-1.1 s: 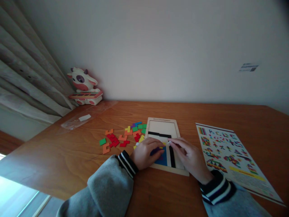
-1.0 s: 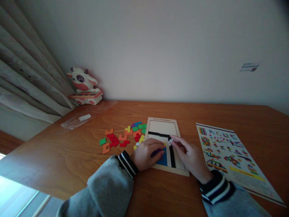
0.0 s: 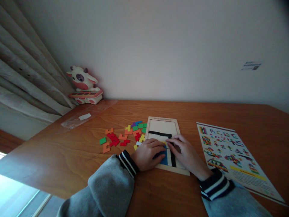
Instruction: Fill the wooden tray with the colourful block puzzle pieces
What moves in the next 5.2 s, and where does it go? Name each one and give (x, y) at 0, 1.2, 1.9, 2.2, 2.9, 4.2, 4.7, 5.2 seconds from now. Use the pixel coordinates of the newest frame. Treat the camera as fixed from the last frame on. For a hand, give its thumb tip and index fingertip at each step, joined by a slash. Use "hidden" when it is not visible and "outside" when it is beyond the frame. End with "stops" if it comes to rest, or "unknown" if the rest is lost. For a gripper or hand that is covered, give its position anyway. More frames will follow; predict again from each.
orange puzzle block: (136, 133) (136, 133) (136, 133) hidden hidden (151, 138) stops
left hand: (165, 156)/(168, 152) (165, 158)/(168, 152) (159, 146)/(159, 140) (151, 141)/(151, 137) (127, 136)/(125, 136) (147, 140)/(152, 137) (150, 140)/(153, 138) (153, 142)/(154, 139)
right hand: (169, 143)/(166, 142) (172, 143)/(169, 142) (173, 143)/(169, 139) (173, 143)/(170, 139) (175, 142)/(173, 139) stops

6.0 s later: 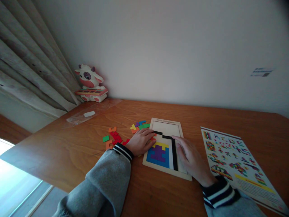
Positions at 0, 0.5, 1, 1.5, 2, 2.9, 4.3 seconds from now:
right hand: (178, 145)/(172, 137) (173, 143)/(169, 136) (173, 145)/(170, 134) (173, 144)/(170, 134) (173, 144)/(169, 136) (172, 145)/(170, 137) (170, 149)/(166, 142)

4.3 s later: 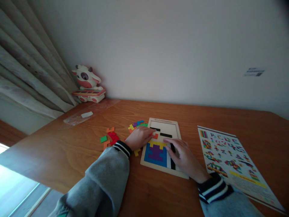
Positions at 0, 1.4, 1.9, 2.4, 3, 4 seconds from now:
orange puzzle block: (155, 136) (131, 123) stops
black bar block: (155, 129) (156, 130) (158, 133) (158, 134) (159, 134) hidden
left hand: (154, 137)/(156, 132) (156, 140)/(161, 136) (156, 140)/(161, 138) (155, 141)/(161, 139) stops
right hand: (168, 148)/(164, 141) (175, 144)/(172, 134) (173, 144)/(169, 137) (173, 146)/(169, 136) (171, 147)/(168, 137) (171, 148)/(167, 137)

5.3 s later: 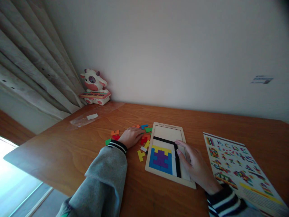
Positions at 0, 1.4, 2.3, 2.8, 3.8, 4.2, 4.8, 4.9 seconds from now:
left hand: (143, 135)/(146, 133) (143, 133)/(146, 132) (157, 147)/(160, 145) (147, 134)/(150, 131) (144, 134)/(147, 132) (141, 132)/(144, 131) stops

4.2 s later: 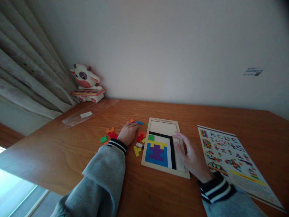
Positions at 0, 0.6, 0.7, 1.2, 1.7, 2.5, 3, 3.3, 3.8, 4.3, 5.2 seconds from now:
green square block: (147, 125) (147, 125) (147, 125) (147, 125) (147, 125) (145, 127) (141, 128) (146, 130) (155, 135) (165, 140) (163, 141)
blue puzzle block: (140, 123) (141, 126) (141, 126) (140, 125) (140, 125) (140, 126) (136, 129) stops
left hand: (137, 128)/(140, 127) (138, 130)/(141, 126) (137, 129)/(141, 125) (158, 141)/(161, 142) (162, 147)/(161, 144) (144, 129)/(145, 128) (141, 130)/(141, 123) (149, 134)/(151, 133) (167, 145)/(170, 143) (166, 146)/(167, 144) (158, 141)/(155, 138)
right hand: (176, 143)/(175, 134) (176, 144)/(176, 134) (176, 144)/(176, 133) (175, 143)/(174, 134) (175, 143)/(174, 134) (175, 144)/(174, 134) (176, 143)/(175, 134) (175, 144)/(174, 135) (175, 144)/(174, 135) (175, 144)/(174, 135) (170, 143)/(164, 136)

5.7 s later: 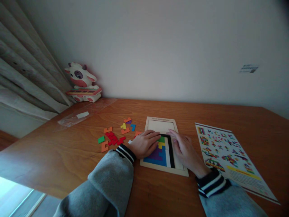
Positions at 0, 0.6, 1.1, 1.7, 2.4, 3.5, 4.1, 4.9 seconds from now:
small white block: (130, 142) (130, 142) (130, 142) (130, 142) (130, 142) (126, 141) (125, 139) (165, 147)
left hand: (158, 143)/(163, 138) (158, 144)/(161, 140) (158, 145)/(161, 140) (158, 145)/(160, 141) (133, 132)/(136, 130) (132, 142)/(134, 142) (126, 139)/(133, 137) (164, 151)/(165, 150)
right hand: (174, 140)/(168, 130) (172, 141)/(168, 131) (174, 143)/(169, 133) (176, 145)/(170, 136) (175, 143)/(172, 135) (175, 142)/(173, 134) (175, 142)/(172, 135) (167, 150)/(164, 144)

